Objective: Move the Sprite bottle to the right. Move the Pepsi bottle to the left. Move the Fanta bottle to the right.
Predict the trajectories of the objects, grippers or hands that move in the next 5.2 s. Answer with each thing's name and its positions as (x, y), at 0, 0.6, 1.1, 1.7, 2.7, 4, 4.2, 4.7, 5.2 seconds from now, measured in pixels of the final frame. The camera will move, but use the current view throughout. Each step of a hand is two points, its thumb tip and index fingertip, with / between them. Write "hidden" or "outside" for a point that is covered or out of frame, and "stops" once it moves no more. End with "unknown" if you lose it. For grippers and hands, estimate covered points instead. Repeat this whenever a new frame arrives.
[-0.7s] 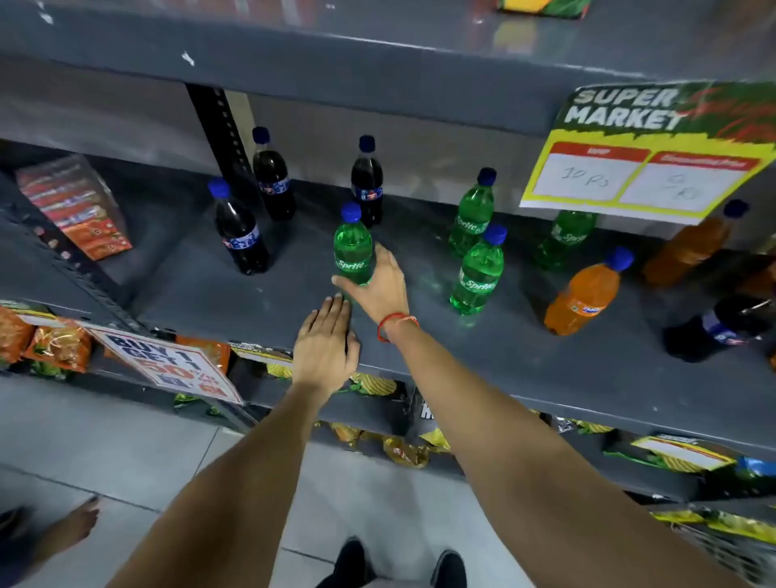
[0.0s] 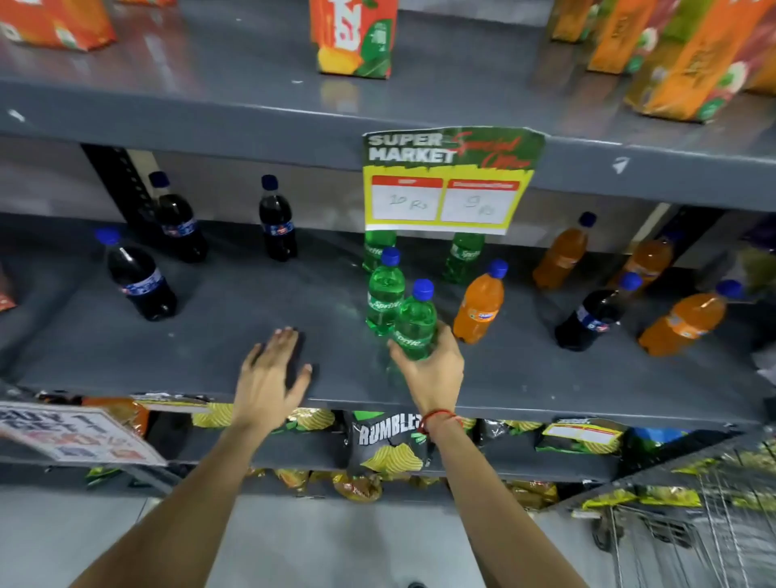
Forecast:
green Sprite bottle: (416, 323) (453, 325) stops
dark Pepsi bottle: (594, 315) (594, 315) (594, 313) (416, 353) (254, 287) stops
orange Fanta bottle: (480, 304) (480, 304) (480, 304) (480, 304) (480, 304) (480, 304) (487, 303) (594, 308) (600, 311)
left hand: (306, 362)/(291, 340) (418, 383)/(391, 359) (433, 403)/(399, 349) (340, 376)/(318, 354) (232, 366)/(228, 349) (427, 384)/(409, 363) (427, 384)/(412, 363) (426, 384)/(410, 364) (432, 376)/(408, 363)
right hand: (390, 342)/(419, 327) (513, 346)/(542, 342) (565, 330)/(594, 330) (387, 376)/(419, 357) (246, 318)/(264, 295) (463, 341)/(492, 320) (461, 331)/(484, 314) (558, 330)/(576, 326) (563, 333)/(594, 322)

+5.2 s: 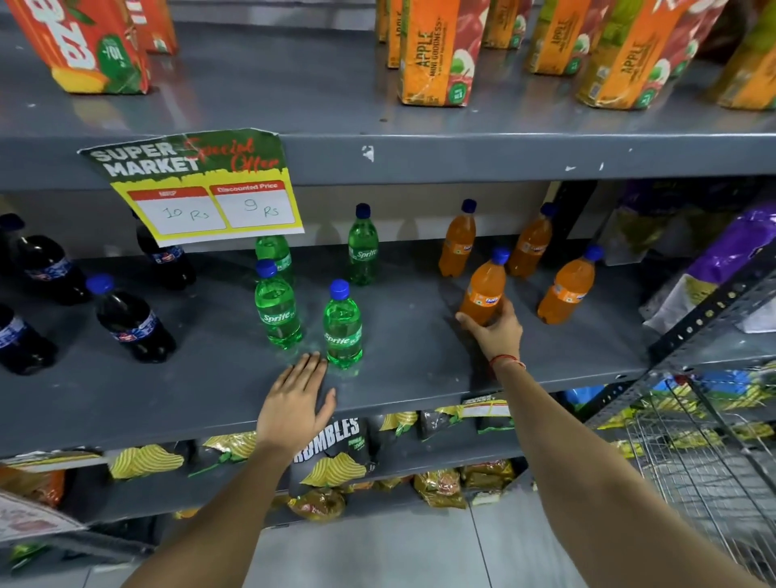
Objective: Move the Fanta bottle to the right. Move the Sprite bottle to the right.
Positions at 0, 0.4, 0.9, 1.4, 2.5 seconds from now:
green Sprite bottle: (343, 327) (343, 327) (343, 327) (379, 298) (379, 300)
right hand: (459, 316)/(489, 300) (460, 316)/(486, 307) (332, 368)/(369, 332) (365, 328)/(387, 311) (445, 312)/(492, 315)

